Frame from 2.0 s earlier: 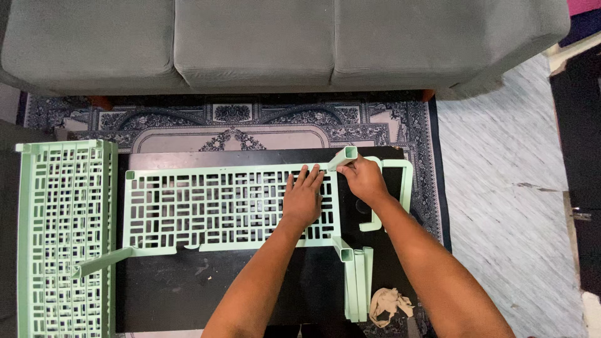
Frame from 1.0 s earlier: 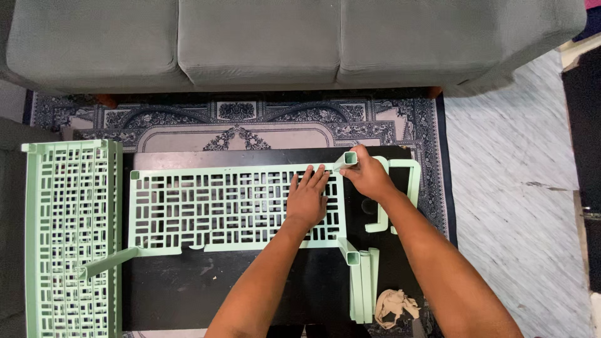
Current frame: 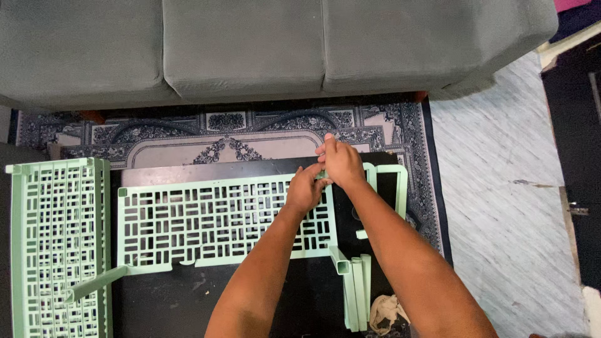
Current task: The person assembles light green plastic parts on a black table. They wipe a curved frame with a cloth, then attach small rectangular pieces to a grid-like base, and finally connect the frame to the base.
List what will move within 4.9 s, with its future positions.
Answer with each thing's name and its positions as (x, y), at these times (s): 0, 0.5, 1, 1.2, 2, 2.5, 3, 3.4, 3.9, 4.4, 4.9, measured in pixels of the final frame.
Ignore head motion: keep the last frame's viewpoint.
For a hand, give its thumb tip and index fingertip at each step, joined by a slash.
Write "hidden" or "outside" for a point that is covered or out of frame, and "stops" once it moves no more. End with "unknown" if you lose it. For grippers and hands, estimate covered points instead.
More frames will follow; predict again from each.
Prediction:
green square tube leg: (322, 175) (323, 176) (338, 165) stops
green square tube leg: (346, 299) (346, 299) (346, 299) (346, 299) (349, 283) (329, 288) (322, 287) (307, 292) (218, 256) (148, 190) (122, 176)
green square tube leg: (351, 300) (351, 300) (351, 300) (351, 300) (362, 288) (341, 293) (337, 292) (331, 272) stops
left hand: (330, 179)/(329, 165) (330, 178)/(327, 167) (329, 183)/(323, 158) (324, 190)/(319, 167) (351, 287)/(341, 274) (330, 291)/(325, 279) (323, 290)/(315, 277) (309, 295)/(305, 281) (216, 265)/(211, 246) (96, 197)/(95, 182) (145, 227)/(140, 203)
right hand: (330, 135)/(319, 154) (329, 138)/(320, 157) (356, 148)/(339, 152) (366, 179)/(357, 179) (355, 289)/(365, 283) (336, 295)/(344, 290) (336, 294)/(344, 290) (310, 305)/(317, 296) (216, 263)/(231, 249) (136, 202)/(149, 188) (111, 187)/(113, 173)

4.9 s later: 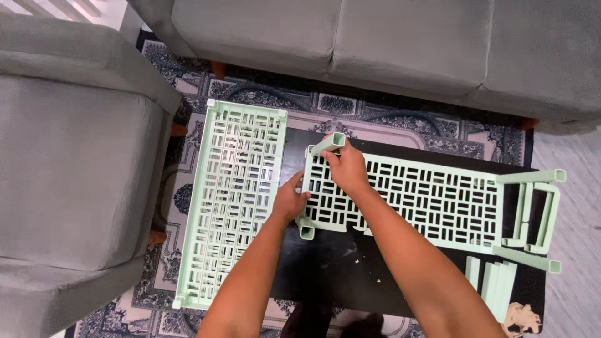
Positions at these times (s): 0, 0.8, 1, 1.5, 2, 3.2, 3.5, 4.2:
green square tube leg: (327, 145) (322, 140) (321, 142) (319, 145) (315, 149) (311, 142) stops
left hand: (307, 194)/(304, 171) (308, 195)/(303, 172) (308, 195)/(303, 172) (309, 196)/(304, 172) (307, 169)/(295, 144) (304, 158)/(308, 147) (297, 171)/(290, 160) (296, 200)/(293, 207)
right hand: (324, 152)/(327, 140) (320, 146)/(325, 138) (317, 149)/(321, 138) (313, 149)/(317, 140) (338, 129)/(334, 121) (325, 105)/(315, 121) (397, 168)/(394, 166) (510, 234)/(509, 245)

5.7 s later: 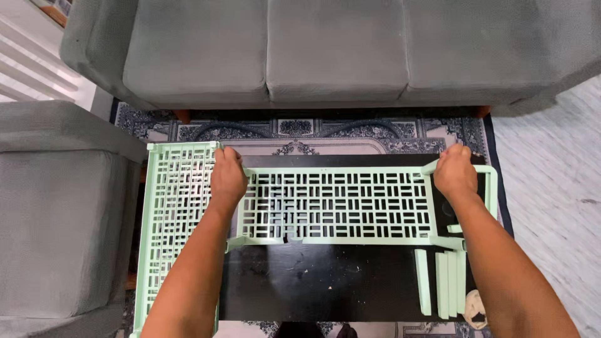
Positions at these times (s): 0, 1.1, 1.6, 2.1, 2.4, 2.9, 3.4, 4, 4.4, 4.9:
green square tube leg: (432, 167) (440, 155) stops
green square tube leg: (246, 171) (230, 163) stops
stacked green grid shelves: (178, 235) (178, 235) (178, 235) (180, 225) (179, 223) (178, 225) (184, 221) (181, 228) (188, 223) (185, 226)
left hand: (238, 160)/(236, 159) (297, 256)/(286, 231) (197, 330)/(188, 327) (197, 324)/(201, 313) (196, 324)/(200, 311) (197, 326)/(198, 315) (197, 324)/(197, 311) (183, 332)/(159, 335) (164, 330)/(155, 314) (167, 326)/(155, 311)
right hand: (444, 157)/(449, 157) (376, 244)/(381, 223) (242, 316)/(241, 306) outside/(194, 324) outside/(189, 327) outside/(200, 337) (196, 334)/(196, 322) outside/(200, 333) outside/(162, 326) outside/(155, 334)

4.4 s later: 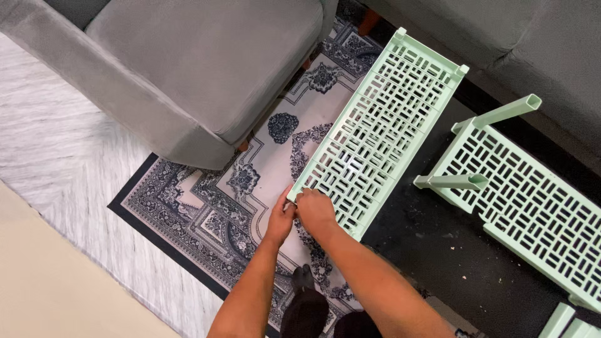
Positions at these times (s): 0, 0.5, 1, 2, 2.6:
stacked green grid shelves: (378, 134) (374, 135) (371, 140) (370, 145) (342, 136)
left hand: (294, 206)/(292, 187) (293, 204)/(290, 184) (307, 216)/(300, 206) (309, 210)/(296, 197) (267, 176)/(264, 166)
right hand: (299, 211)/(304, 202) (296, 206)/(297, 204) (299, 214)/(297, 208) (378, 187)/(381, 176) (398, 162)/(394, 150)

